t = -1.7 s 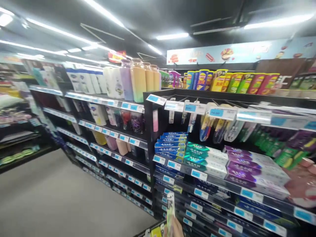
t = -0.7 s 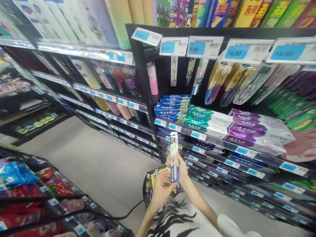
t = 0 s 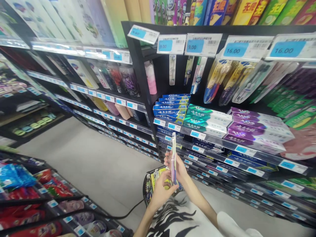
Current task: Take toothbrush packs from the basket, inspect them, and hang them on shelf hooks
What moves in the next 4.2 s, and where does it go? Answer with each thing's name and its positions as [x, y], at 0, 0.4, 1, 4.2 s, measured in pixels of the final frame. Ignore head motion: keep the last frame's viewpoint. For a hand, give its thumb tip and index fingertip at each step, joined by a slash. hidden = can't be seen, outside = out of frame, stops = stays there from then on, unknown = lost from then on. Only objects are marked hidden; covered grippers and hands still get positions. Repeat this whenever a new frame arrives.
green and blue toothbrush pack: [174, 159] [176, 160] [178, 163] [185, 73]
left hand: [177, 185]/[173, 173] [167, 177]/[172, 175] [175, 182]/[179, 173] unknown
right hand: [175, 153]/[170, 153] [172, 159]/[172, 158] [181, 158]/[170, 160] [187, 67]/[185, 70]

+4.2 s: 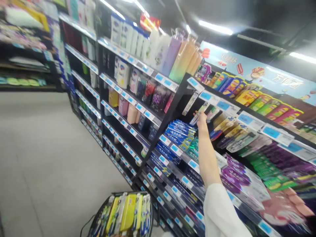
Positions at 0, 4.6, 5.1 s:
right hand: [202, 111]/[200, 112] [129, 230]/[133, 233] [116, 229]/[118, 235]

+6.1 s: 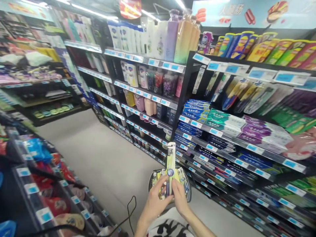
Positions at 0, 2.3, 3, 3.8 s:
green and blue toothbrush pack: [170, 169] [176, 173] [163, 171] [162, 179]
right hand: [173, 180]/[166, 188] [173, 182]/[177, 179] [174, 183]/[176, 175] [178, 178]/[177, 177]

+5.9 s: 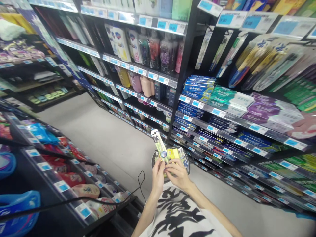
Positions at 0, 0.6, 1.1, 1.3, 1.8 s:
green and blue toothbrush pack: [162, 150] [168, 153] [219, 84] [222, 65] [220, 62]
left hand: [163, 161]/[162, 158] [168, 163]/[167, 160] [173, 166]/[175, 166] [171, 165]/[173, 166] [170, 166]/[173, 167]
right hand: [167, 172]/[163, 171] [170, 166]/[171, 163] [219, 97]/[216, 99] [221, 79]/[219, 81] [217, 73]/[215, 75]

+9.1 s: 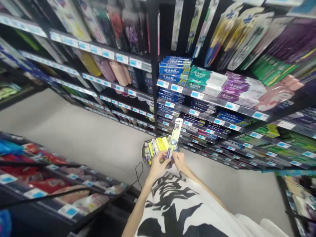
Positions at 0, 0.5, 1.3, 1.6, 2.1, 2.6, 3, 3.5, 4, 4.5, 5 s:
green and blue toothbrush pack: [174, 139] [175, 139] [174, 141] [170, 142] [168, 142] [164, 142] [164, 142] [164, 142] [151, 150] stops
left hand: [169, 160]/[168, 154] [167, 158]/[169, 153] [167, 157]/[168, 152] [166, 156]/[167, 152] [164, 155]/[167, 157] [162, 154]/[163, 159] [162, 154]/[163, 159] [160, 153]/[164, 156] [163, 155]/[163, 148] [165, 155]/[166, 149] [165, 155]/[166, 149]
right hand: [173, 153]/[173, 162] [173, 153]/[172, 161] [173, 153]/[172, 162] [168, 157]/[171, 164] [164, 163]/[164, 158] [163, 163]/[162, 157] [163, 163]/[162, 156] [162, 163]/[162, 157] [170, 153]/[172, 149] [172, 151]/[174, 150] [172, 151]/[174, 151]

